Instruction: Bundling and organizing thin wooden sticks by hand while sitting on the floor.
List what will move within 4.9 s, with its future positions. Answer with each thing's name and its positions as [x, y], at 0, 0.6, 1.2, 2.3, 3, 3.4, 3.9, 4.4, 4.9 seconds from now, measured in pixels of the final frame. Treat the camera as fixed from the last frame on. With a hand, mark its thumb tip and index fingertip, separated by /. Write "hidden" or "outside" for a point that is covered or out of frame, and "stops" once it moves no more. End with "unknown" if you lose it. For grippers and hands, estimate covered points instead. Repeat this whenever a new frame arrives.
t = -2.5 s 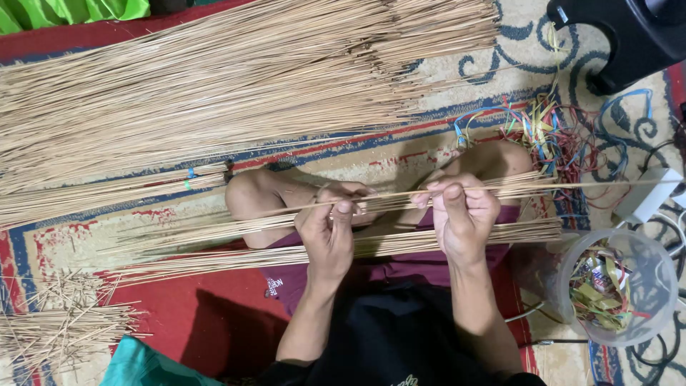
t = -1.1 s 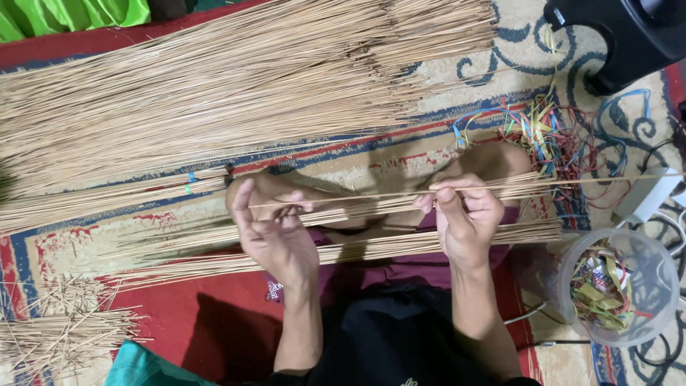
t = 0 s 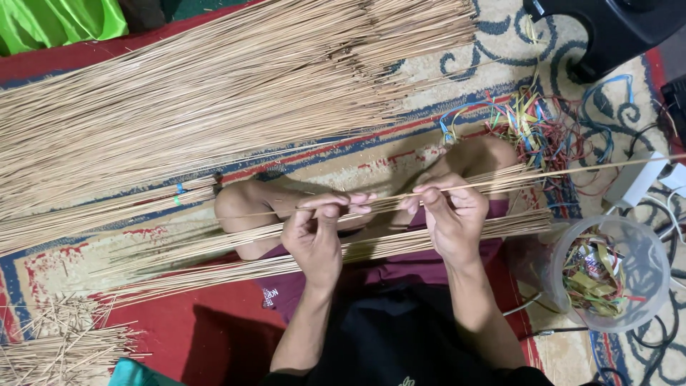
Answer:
single thin wooden stick: [413, 194] [389, 198] [382, 198] [384, 201] [383, 212] [388, 214] [382, 214] [387, 208] [381, 201]
left hand: [324, 204]/[338, 207] [341, 200]/[340, 199] [340, 196]/[335, 197] [344, 200]/[333, 199] [368, 209]/[374, 209] [379, 212]/[386, 216] [372, 216]/[377, 214] [378, 218]/[385, 216] [357, 211]/[365, 209]
right hand: [427, 192]/[413, 191] [417, 194]/[410, 193] [398, 204]/[397, 204] [415, 202]/[408, 198] [395, 213]/[401, 207] [413, 206]/[403, 210] [393, 212]/[388, 214] [397, 206]/[389, 207] [393, 211]/[388, 217]

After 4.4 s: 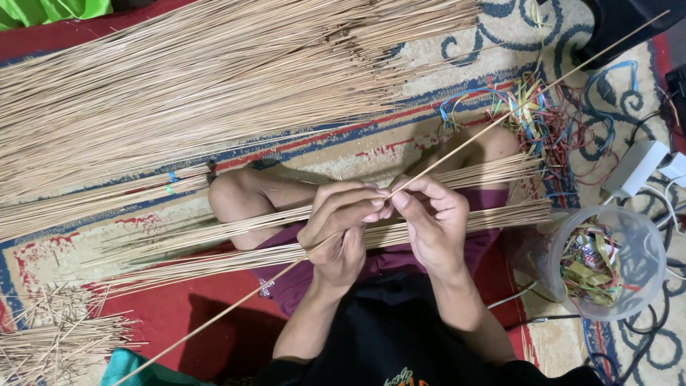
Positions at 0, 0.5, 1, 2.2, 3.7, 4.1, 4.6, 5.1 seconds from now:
single thin wooden stick: [386, 197] [379, 190] [373, 188] [364, 186] [371, 189] [369, 182] [369, 182] [356, 188]
left hand: [376, 208]/[383, 206] [354, 201]/[363, 198] [340, 199]/[351, 195] [340, 194]/[338, 192] [356, 191]/[347, 193] [340, 180]/[306, 171] [342, 184]/[315, 178] [370, 192]/[353, 173]
right hand: [396, 196]/[388, 196] [391, 201]/[386, 206] [379, 198]/[376, 172] [406, 166]/[382, 175] [403, 177]/[398, 183] [401, 175]/[391, 177] [409, 174]/[399, 176] [407, 182]/[398, 181]

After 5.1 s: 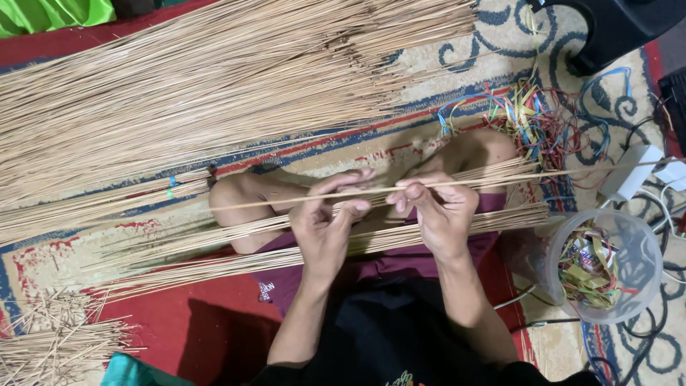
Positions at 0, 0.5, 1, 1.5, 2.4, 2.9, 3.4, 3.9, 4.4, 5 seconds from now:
single thin wooden stick: [359, 192] [345, 193] [344, 193] [339, 191] [335, 196] [330, 192] [318, 189] [303, 189] [287, 192] [275, 190]
left hand: [372, 196]/[356, 177] [359, 186]/[360, 186] [331, 187]/[346, 188] [299, 191]/[308, 182] [293, 192]/[308, 190] [312, 187]/[323, 178] [349, 181]/[332, 171] [347, 183]/[336, 179] [349, 185]/[323, 178] [332, 181]/[309, 184]
right hand: [409, 186]/[399, 184] [409, 183]/[400, 189] [415, 183]/[403, 185] [423, 188]/[406, 181] [405, 199]/[404, 190] [431, 174]/[398, 193] [419, 177]/[415, 165] [434, 176]/[426, 168] [421, 180]/[413, 177] [437, 176]/[422, 176]

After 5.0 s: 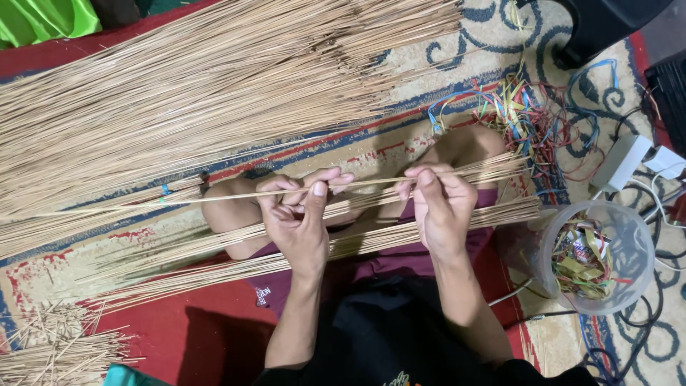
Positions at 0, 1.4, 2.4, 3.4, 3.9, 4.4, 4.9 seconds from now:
single thin wooden stick: [263, 194] [241, 201] [232, 203] [230, 203] [251, 216] [306, 202] hidden
left hand: [319, 183]/[296, 186] [347, 181]/[320, 184] [358, 189]/[325, 189] [344, 182]/[319, 188] [321, 194]/[322, 193] [243, 225]/[248, 252] [333, 210]/[333, 209]
right hand: [424, 174]/[409, 174] [443, 171]/[394, 189] [403, 189]/[395, 186] [442, 167]/[423, 179] [447, 173]/[448, 178] [523, 161]/[525, 159] [404, 205]/[401, 175]

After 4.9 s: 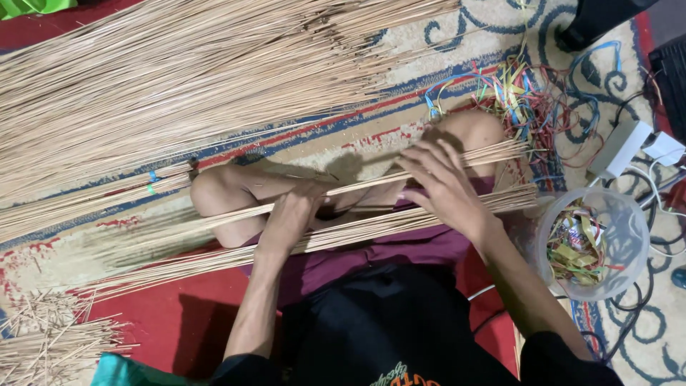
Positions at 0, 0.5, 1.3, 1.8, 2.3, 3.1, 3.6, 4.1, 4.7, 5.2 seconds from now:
right hand: [400, 192]/[398, 162] [400, 175]/[398, 169] [401, 172]/[398, 169] [403, 171]/[400, 170] [402, 170]/[400, 168] [401, 169]/[398, 167] [399, 168]/[398, 164] [400, 167]/[396, 166] [399, 168]/[396, 163] [396, 179]/[399, 176]

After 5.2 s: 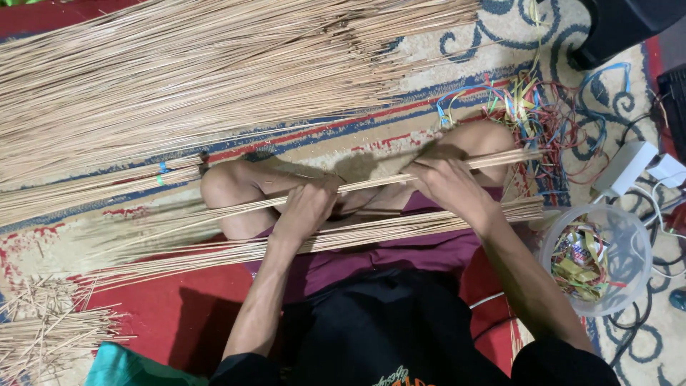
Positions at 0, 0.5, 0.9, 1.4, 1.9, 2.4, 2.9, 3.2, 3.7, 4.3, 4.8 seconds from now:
small bundle of thin wooden sticks: [341, 189] [296, 184] [295, 187] hidden hidden hidden hidden hidden hidden hidden hidden
thicker bundle of thin wooden sticks: [327, 238] [327, 238] [327, 238] [315, 239] [315, 240] [311, 230] [306, 216] [330, 212] [317, 217] [312, 199] [347, 189]
left hand: [339, 196]/[331, 204] [372, 179]/[351, 173] [381, 186]/[363, 172] [409, 235]/[391, 221] [383, 233]/[381, 221] [373, 229]/[366, 215] [381, 202]/[373, 192] [437, 195]/[430, 184] [457, 193]/[428, 204] [422, 189]/[412, 175] [448, 180]/[453, 165]
right hand: [405, 181]/[408, 178] [465, 147]/[474, 145] [531, 128]/[460, 117] [449, 213]/[462, 194] [452, 221]/[467, 204] [459, 204]/[471, 189] [601, 118]/[555, 79] [561, 123]/[516, 128] [476, 163]/[489, 138] [477, 151]/[482, 143] [633, 94]/[522, 96]

